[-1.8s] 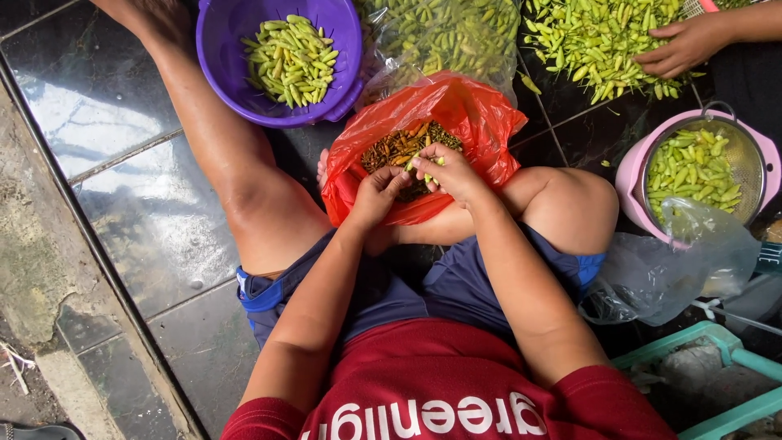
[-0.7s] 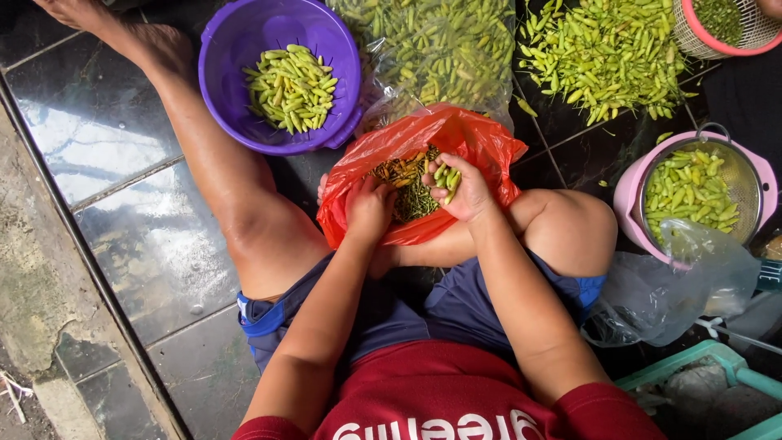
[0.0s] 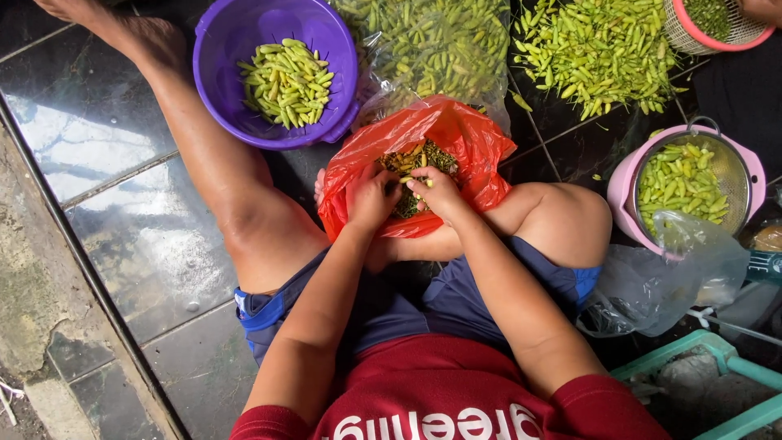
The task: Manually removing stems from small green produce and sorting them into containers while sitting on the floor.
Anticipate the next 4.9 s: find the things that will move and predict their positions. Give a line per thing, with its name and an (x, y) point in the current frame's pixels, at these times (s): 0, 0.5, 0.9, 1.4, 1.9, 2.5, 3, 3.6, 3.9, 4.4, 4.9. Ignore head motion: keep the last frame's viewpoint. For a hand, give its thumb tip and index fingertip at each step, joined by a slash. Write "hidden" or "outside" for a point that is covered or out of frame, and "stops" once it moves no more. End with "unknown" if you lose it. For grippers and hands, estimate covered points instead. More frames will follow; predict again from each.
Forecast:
handful of green chilies: (422, 186) (422, 183) (428, 184) (439, 178) (441, 180) (419, 185) (423, 185) (366, 146) hidden hidden hidden
left hand: (399, 188)/(395, 181) (399, 184)/(400, 185) (394, 182)/(396, 180) (405, 202)/(400, 196) (398, 180)/(385, 173) (390, 173)/(392, 174) (391, 174)/(391, 176) (375, 167)/(367, 171) (373, 176)/(373, 174) (375, 164)/(362, 153) (403, 207)/(395, 199)
right hand: (409, 183)/(411, 175) (411, 169)/(410, 170) (424, 157)/(422, 164) (433, 150)/(435, 151) (435, 158)/(433, 149) (399, 185)/(399, 175) (405, 178)/(404, 170) (351, 119)/(350, 114) (311, 78)/(325, 58) (410, 115)/(426, 100) (414, 166)/(421, 158)

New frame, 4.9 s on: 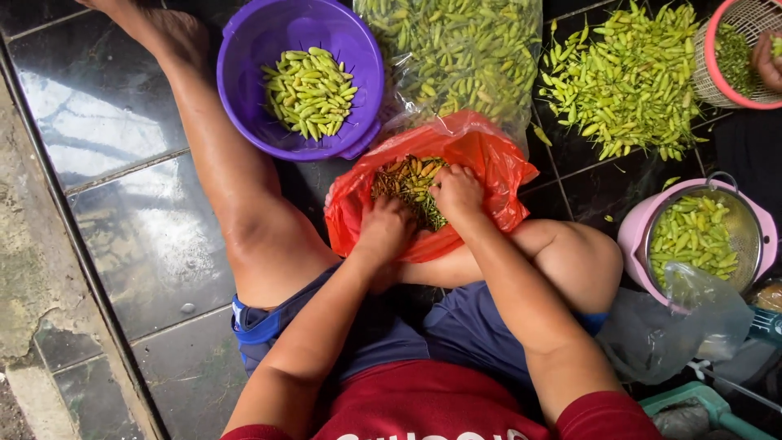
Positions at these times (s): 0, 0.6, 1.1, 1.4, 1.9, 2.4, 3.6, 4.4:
handful of green chilies: hidden (416, 213) (429, 195) (425, 196) (417, 196) (410, 196) hidden hidden
left hand: (418, 227)/(410, 219) (408, 208)/(408, 209) (403, 208)/(403, 214) (411, 240)/(409, 233) (402, 214)/(398, 201) (397, 198)/(397, 199) (406, 236)/(407, 229) (405, 211)/(404, 209)
right hand: (431, 188)/(438, 182) (413, 221)/(416, 210) (430, 199)/(425, 189) (430, 191)/(428, 181) (417, 203)/(420, 198) (418, 196)/(416, 193) (427, 177)/(429, 179) (412, 205)/(416, 199)

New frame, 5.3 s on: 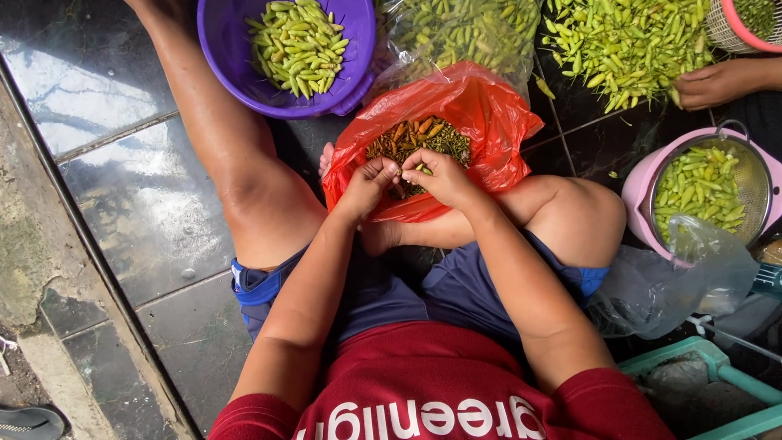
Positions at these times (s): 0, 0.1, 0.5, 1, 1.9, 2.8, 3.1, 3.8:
handful of green chilies: (420, 169) (420, 169) (421, 169) (421, 170) (408, 169) (420, 163) (423, 161) (444, 149)
left hand: (396, 164)/(401, 172) (394, 162)/(398, 170) (408, 193)/(402, 189) (403, 179)/(400, 164) (393, 160)/(395, 166) (405, 156)/(395, 148) (415, 168)/(411, 168) (408, 176)/(406, 166)
right hand: (406, 176)/(404, 167) (411, 167)/(409, 160) (420, 141)/(423, 151) (417, 170)/(423, 165) (408, 173)/(410, 167) (436, 151)/(439, 153) (423, 147)/(423, 148) (448, 123)/(444, 134)

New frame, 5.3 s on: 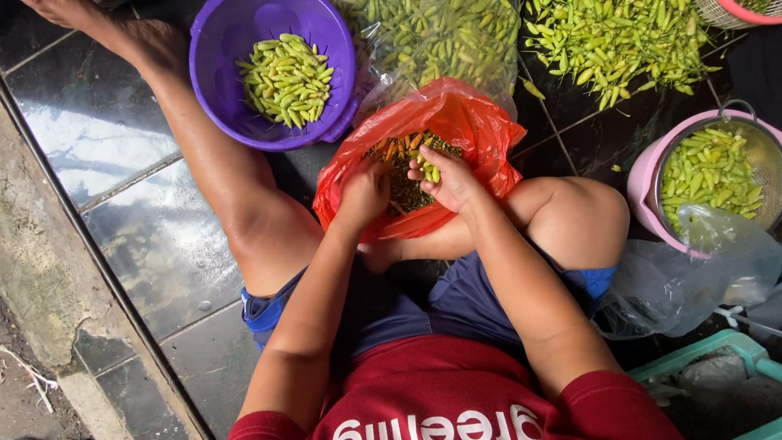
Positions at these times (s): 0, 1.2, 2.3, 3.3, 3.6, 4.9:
handful of green chilies: (429, 169) (411, 172) (445, 160) (413, 182) (427, 173) (423, 184)
left hand: (390, 174)/(391, 171) (385, 164)/(385, 173) (398, 163)/(390, 158) (388, 169)/(392, 175) (391, 174)/(393, 180) (405, 175)/(408, 174)
right hand: (422, 143)/(423, 156) (401, 171)/(399, 164) (444, 135)/(439, 142) (404, 169)/(400, 166) (422, 151)/(419, 151) (414, 162)/(412, 163)

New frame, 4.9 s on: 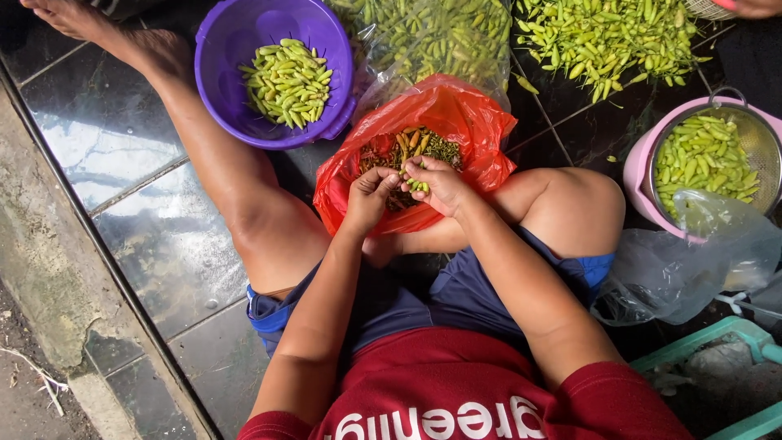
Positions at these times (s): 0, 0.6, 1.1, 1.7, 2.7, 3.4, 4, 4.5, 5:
handful of green chilies: (417, 185) (440, 159) (420, 175) (432, 176) (418, 172) (415, 193) (310, 104) hidden hidden
left hand: (398, 176)/(401, 175) (409, 165)/(397, 159) (403, 184)/(388, 149) (404, 181)/(406, 184) (384, 164)/(385, 170) (388, 170)/(392, 178) (381, 176)/(381, 176) (387, 171)/(388, 167) (376, 147)/(377, 130)
right hand: (406, 164)/(405, 165) (437, 137)/(436, 137) (399, 173)/(401, 168) (423, 153)/(422, 157) (398, 179)/(401, 164) (401, 172)/(401, 176) (299, 59)/(306, 75) (421, 157)/(411, 155) (411, 154)/(401, 136)

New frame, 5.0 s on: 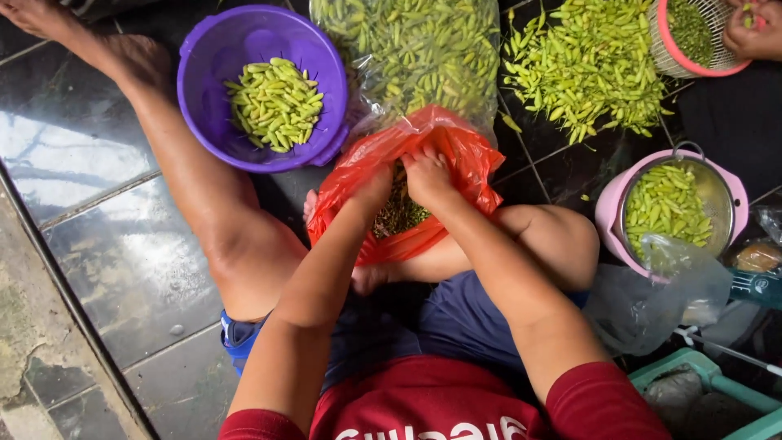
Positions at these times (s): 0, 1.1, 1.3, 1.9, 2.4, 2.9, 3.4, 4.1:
red plastic bag of chili stems: (407, 185) (419, 173) stops
handful of green chilies: hidden (405, 194) (409, 188) (436, 214) (414, 188) (431, 187) (430, 192) (416, 191)
left hand: (374, 165)/(376, 148) (398, 200)/(397, 202) (403, 200)/(401, 204) (394, 191)/(387, 185) (406, 199)/(403, 202) (390, 188)/(391, 183) (396, 200)/(392, 198) (409, 199)/(399, 208)
right hand: (410, 175)/(401, 157) (410, 191)/(406, 188) (414, 184)/(410, 186) (433, 196)/(424, 194) (416, 188)/(413, 184) (434, 172)/(431, 172) (420, 189)/(418, 182) (417, 182)/(413, 191)

